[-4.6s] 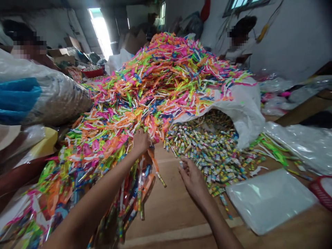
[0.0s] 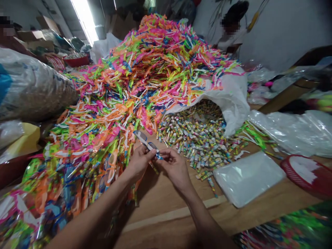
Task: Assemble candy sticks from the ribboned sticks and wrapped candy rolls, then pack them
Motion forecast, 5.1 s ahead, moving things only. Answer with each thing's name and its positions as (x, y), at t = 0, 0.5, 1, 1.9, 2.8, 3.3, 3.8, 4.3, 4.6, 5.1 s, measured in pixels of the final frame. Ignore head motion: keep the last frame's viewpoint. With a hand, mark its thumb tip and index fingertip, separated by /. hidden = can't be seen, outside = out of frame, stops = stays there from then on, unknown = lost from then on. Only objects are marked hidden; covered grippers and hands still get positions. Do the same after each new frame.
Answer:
pink and white ribboned stick: hidden hidden (145, 121) (146, 142) (144, 143) (144, 145) (119, 140) hidden hidden hidden
orange and white ribboned stick: hidden hidden hidden hidden hidden hidden hidden (141, 117) (143, 125) (145, 139)
wrapped candy roll: hidden hidden (164, 142) (164, 147) (162, 155) (162, 157) hidden hidden hidden hidden
left hand: (162, 150)/(155, 152) (133, 133)/(128, 131) (152, 133)/(146, 123) (159, 145)/(156, 146) (159, 147)/(155, 149) (160, 150)/(155, 153) (126, 149)/(119, 144) (148, 130)/(146, 126) (149, 136)/(149, 136) (157, 144)/(155, 145)
right hand: (155, 160)/(157, 154) (168, 142)/(164, 141) (167, 147)/(162, 141) (162, 148)/(158, 144) (159, 156)/(157, 153) (156, 158)/(157, 152) (157, 148)/(155, 147) (163, 152)/(160, 153) (162, 149)/(159, 146) (159, 151)/(157, 146)

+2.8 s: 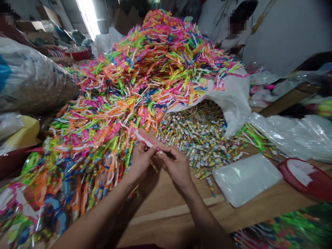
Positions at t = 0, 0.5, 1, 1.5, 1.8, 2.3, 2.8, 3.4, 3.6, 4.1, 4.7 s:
pink and white ribboned stick: (145, 140) (145, 143) (120, 136) hidden hidden hidden hidden hidden hidden hidden hidden
orange and white ribboned stick: hidden hidden hidden (143, 114) (144, 123) (146, 136) (146, 143) hidden hidden hidden hidden
pink and white ribboned stick: hidden hidden hidden hidden hidden hidden hidden hidden hidden (153, 119) (156, 126)
wrapped candy roll: hidden hidden hidden hidden (163, 146) (161, 147) (162, 154) hidden hidden hidden hidden
left hand: (160, 145)/(156, 147) (162, 148)/(156, 151) (128, 146)/(120, 141) (148, 127)/(147, 124) (150, 134)/(150, 134) (159, 141)/(156, 143) (159, 150)/(155, 152) (136, 129)/(135, 128) (139, 122)/(140, 119) (148, 126)/(148, 127) (174, 135)/(168, 133)
right hand: (159, 154)/(158, 151) (157, 155)/(157, 150) (158, 146)/(155, 145) (163, 150)/(159, 151) (162, 147)/(159, 144) (160, 149)/(158, 144) (155, 156)/(158, 151) (162, 140)/(156, 140) (161, 144)/(158, 145) (169, 143)/(166, 140) (169, 140)/(163, 136)

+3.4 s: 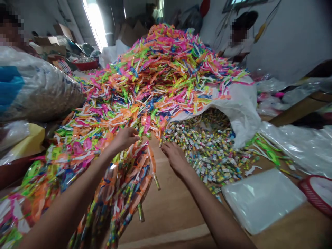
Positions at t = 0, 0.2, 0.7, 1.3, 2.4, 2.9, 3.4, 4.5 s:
pink and white ribboned stick: hidden hidden (157, 128) (160, 137) (149, 151) (137, 152) hidden hidden
green and white ribboned stick: hidden hidden hidden hidden hidden hidden (154, 119) (156, 152)
wrapped candy roll: hidden hidden (174, 153) (173, 153) (166, 164) hidden hidden hidden
wrapped candy roll: hidden hidden hidden hidden hidden hidden (182, 150) (171, 167)
left hand: (139, 138)/(139, 137) (143, 130)/(144, 127) (151, 135)/(152, 136) (179, 149)/(173, 145) (169, 161)/(160, 165) (137, 153)/(133, 139) (152, 135)/(149, 129) (173, 162)/(164, 162)
right hand: (166, 150)/(160, 150) (165, 154)/(162, 155) (174, 154)/(170, 151) (174, 152)/(167, 147) (160, 166)/(164, 160) (170, 160)/(164, 158) (181, 152)/(179, 149) (166, 167)/(169, 165)

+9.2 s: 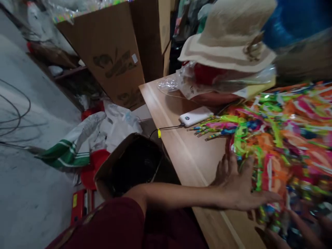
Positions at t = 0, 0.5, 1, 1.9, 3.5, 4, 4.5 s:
bunch of assembled candy sticks: (270, 159) (296, 188) stops
black plastic grid holder: hidden hidden hidden (129, 160) (211, 216) (221, 220) (222, 219)
pink assembled candy stick: hidden hidden hidden hidden (230, 197) (202, 179) (202, 178)
left hand: (298, 207)/(249, 156) (133, 152)/(134, 149) (131, 174)/(125, 165) (132, 159)/(132, 153) (212, 203)/(225, 188) (209, 199)/(220, 187) (212, 201)/(216, 187)

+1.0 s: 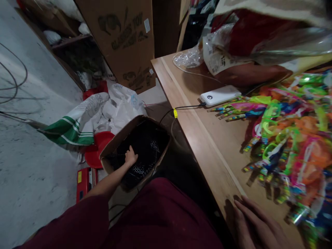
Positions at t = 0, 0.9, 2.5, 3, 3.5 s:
black plastic grid holder: hidden (144, 135) (235, 196) (246, 199) (248, 199)
pink assembled candy stick: hidden hidden (263, 177) (225, 159) (226, 158)
left hand: (137, 155)/(131, 146) (148, 133)/(145, 129) (236, 183)/(253, 169) (233, 179)/(247, 168) (237, 181)/(240, 168)
right hand: (235, 215)/(232, 203) (240, 213)/(236, 202) (259, 187)/(251, 176) (277, 175)/(290, 167) (282, 176)/(281, 174)

